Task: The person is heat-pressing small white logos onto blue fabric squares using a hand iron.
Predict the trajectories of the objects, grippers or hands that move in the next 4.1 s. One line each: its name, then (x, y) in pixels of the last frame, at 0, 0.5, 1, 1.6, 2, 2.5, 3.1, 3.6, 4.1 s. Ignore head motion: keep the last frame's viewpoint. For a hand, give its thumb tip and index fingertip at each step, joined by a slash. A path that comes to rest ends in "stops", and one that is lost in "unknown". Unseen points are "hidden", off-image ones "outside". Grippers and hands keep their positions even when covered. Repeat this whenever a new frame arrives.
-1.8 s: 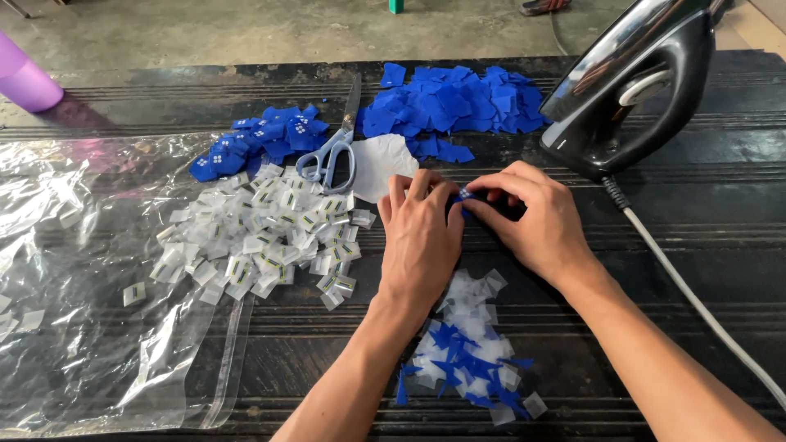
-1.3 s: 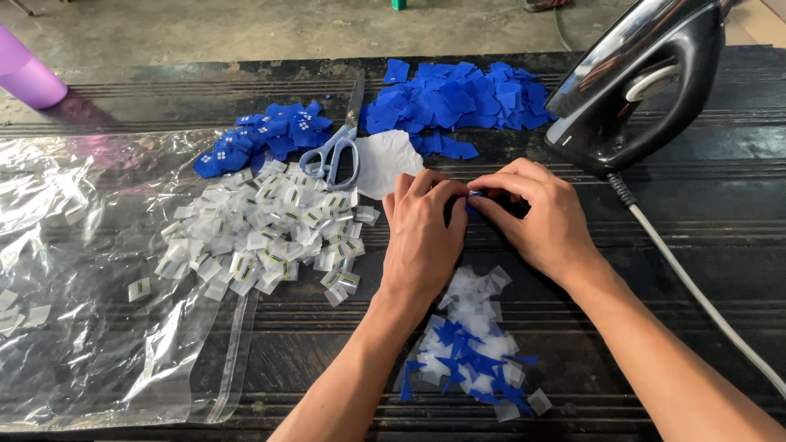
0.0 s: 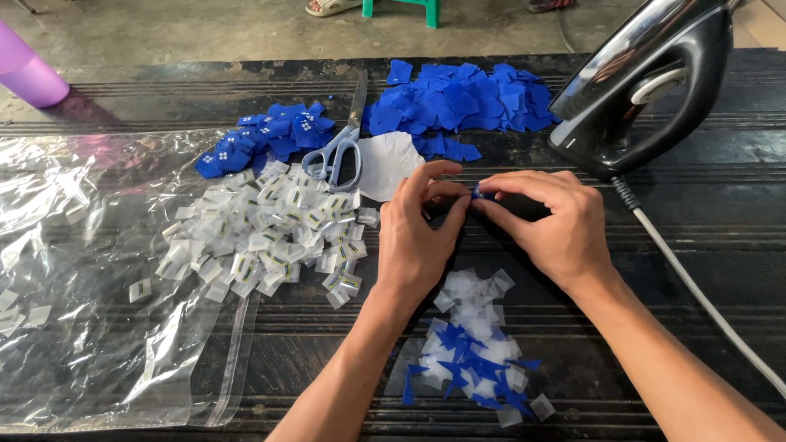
clear backing film square: (476, 192) (478, 189) (477, 188) (477, 188) (493, 177) (479, 301) hidden hidden hidden
left hand: (466, 202)/(461, 170) (467, 199)/(468, 168) (466, 201)/(465, 170) (463, 200)/(463, 170) (452, 197)/(452, 171) (448, 191)/(448, 177) (460, 199)/(447, 180) (457, 193)/(447, 181) (292, 124)/(295, 120)
right hand: (478, 202)/(481, 187) (478, 200)/(480, 188) (475, 196)/(479, 191) (478, 189)/(479, 184) (498, 175)/(501, 170) (482, 305)/(480, 298) (470, 200)/(466, 182) (472, 194)/(473, 183) (481, 194)/(472, 191)

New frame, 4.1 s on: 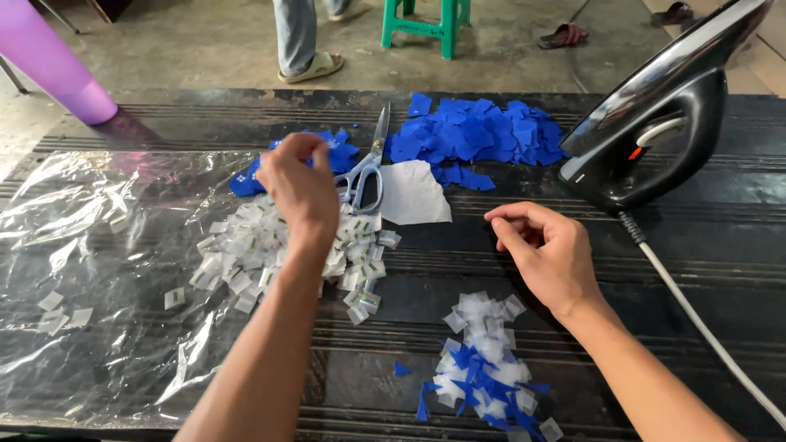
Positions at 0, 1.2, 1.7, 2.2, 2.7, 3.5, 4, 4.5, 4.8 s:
blue fabric piece: (476, 180) (488, 188) (493, 212) (493, 216) (487, 217) (488, 235) stops
small bunch of blue fabric pieces: (447, 174) (459, 180) (474, 197) (476, 197) (479, 196) (475, 192) stops
left hand: (322, 151)/(325, 148) (455, 217)/(461, 204) (451, 220)/(458, 207) (451, 217)/(464, 207) (457, 231)/(477, 210) (453, 233)/(472, 207) (456, 228)/(473, 234) (468, 245)/(467, 239) (461, 234)/(464, 239)
right hand: (496, 224)/(488, 220) (475, 218)/(470, 192) (482, 225)/(487, 219) (492, 233)/(496, 221) (484, 231)/(486, 218) (496, 230)/(497, 222) (487, 238)/(492, 220) stops

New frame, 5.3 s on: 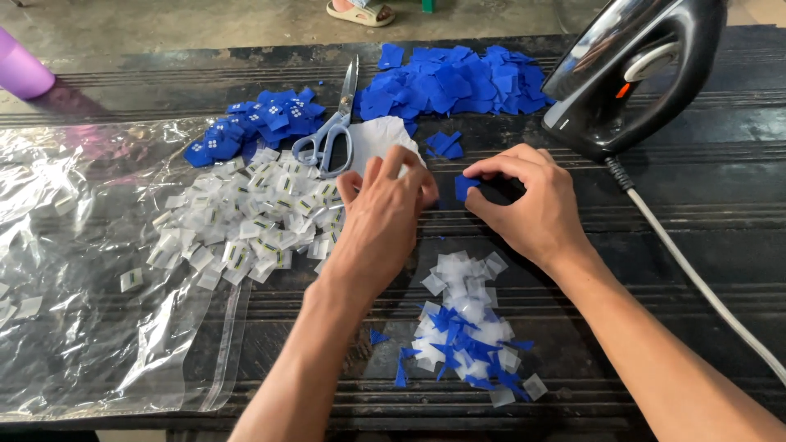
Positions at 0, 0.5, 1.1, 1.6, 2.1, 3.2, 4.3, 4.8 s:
left hand: (420, 203)/(425, 207) (441, 216)/(438, 214) (439, 197)/(455, 190) stops

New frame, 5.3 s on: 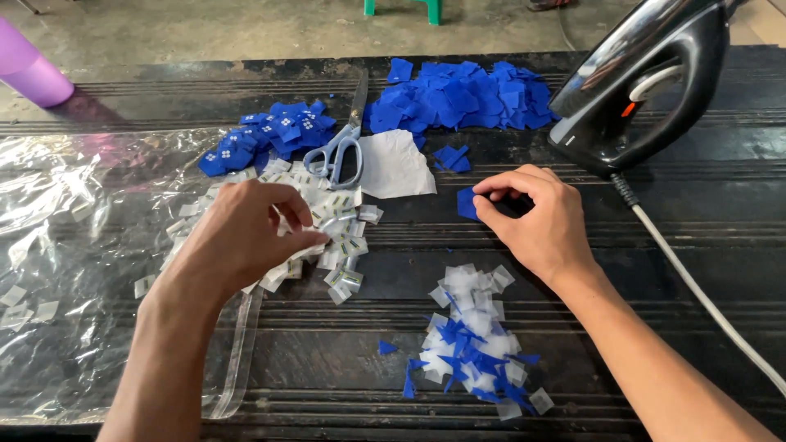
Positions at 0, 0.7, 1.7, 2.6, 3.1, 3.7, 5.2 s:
left hand: (313, 242)/(305, 232) (281, 208)/(288, 197) (289, 218)/(291, 209) (306, 232)/(312, 226) (278, 210)/(287, 201) (312, 243)/(314, 228) (308, 242)/(318, 219)

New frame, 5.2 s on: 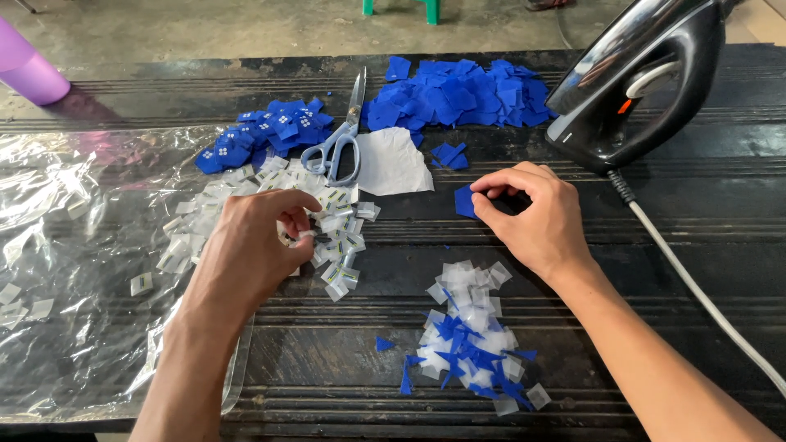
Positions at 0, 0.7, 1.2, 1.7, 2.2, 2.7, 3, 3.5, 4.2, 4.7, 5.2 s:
small white logo transfer: hidden (312, 167) (474, 177) (470, 179) (475, 180) (467, 188) stops
left hand: (306, 240)/(316, 217) (345, 178)/(357, 161) (467, 179)/(470, 167) (465, 189)/(471, 175) (465, 193)/(466, 181) (463, 207)/(452, 195) (462, 209)/(454, 197) (461, 209)/(454, 195) (459, 209)/(453, 195) (459, 208)/(454, 196) (455, 198)/(454, 196)
right hand: (470, 198)/(476, 192) (473, 187)/(478, 185) (478, 178)/(475, 174) (474, 191)/(471, 176) (480, 190)/(481, 179) (471, 195)/(470, 184) (469, 199)/(466, 187) (468, 197)/(468, 176) (466, 197)/(462, 175) (465, 195)/(463, 176) (487, 175)/(479, 164)

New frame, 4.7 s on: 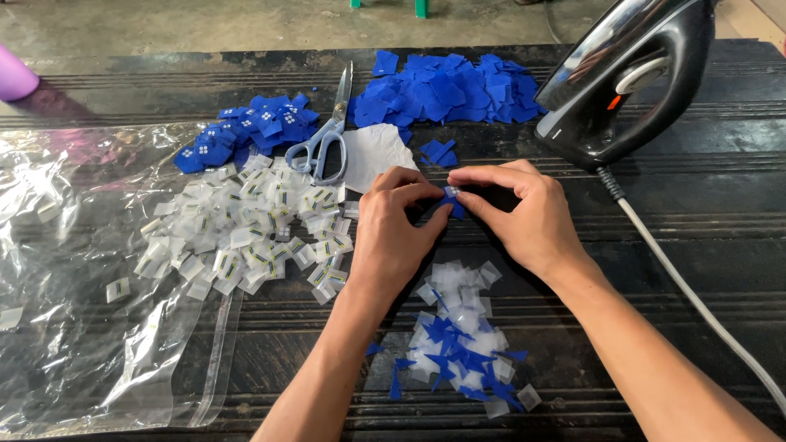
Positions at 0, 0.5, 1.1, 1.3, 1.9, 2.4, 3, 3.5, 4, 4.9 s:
white pressing sheet: (377, 155) (377, 155) (377, 155) (377, 155) (381, 156) (380, 158) (473, 177) (471, 197) (469, 207) (466, 209)
left hand: (447, 208)/(442, 194) (443, 197)/(442, 195) (377, 198)/(385, 183) (390, 203)/(393, 175) (385, 195)/(394, 174) (405, 184)/(405, 182) (507, 238)/(498, 197) (437, 196)/(419, 153) (441, 205)/(421, 165) (461, 217)/(440, 183)
right hand: (453, 194)/(450, 174) (475, 173)/(467, 162) (495, 172)/(476, 165) (492, 174)/(477, 166) (469, 172)/(445, 152) (493, 163)/(479, 161) (484, 169)/(486, 136) (483, 179)/(482, 149) (481, 181)/(486, 149) (469, 195)/(473, 186)

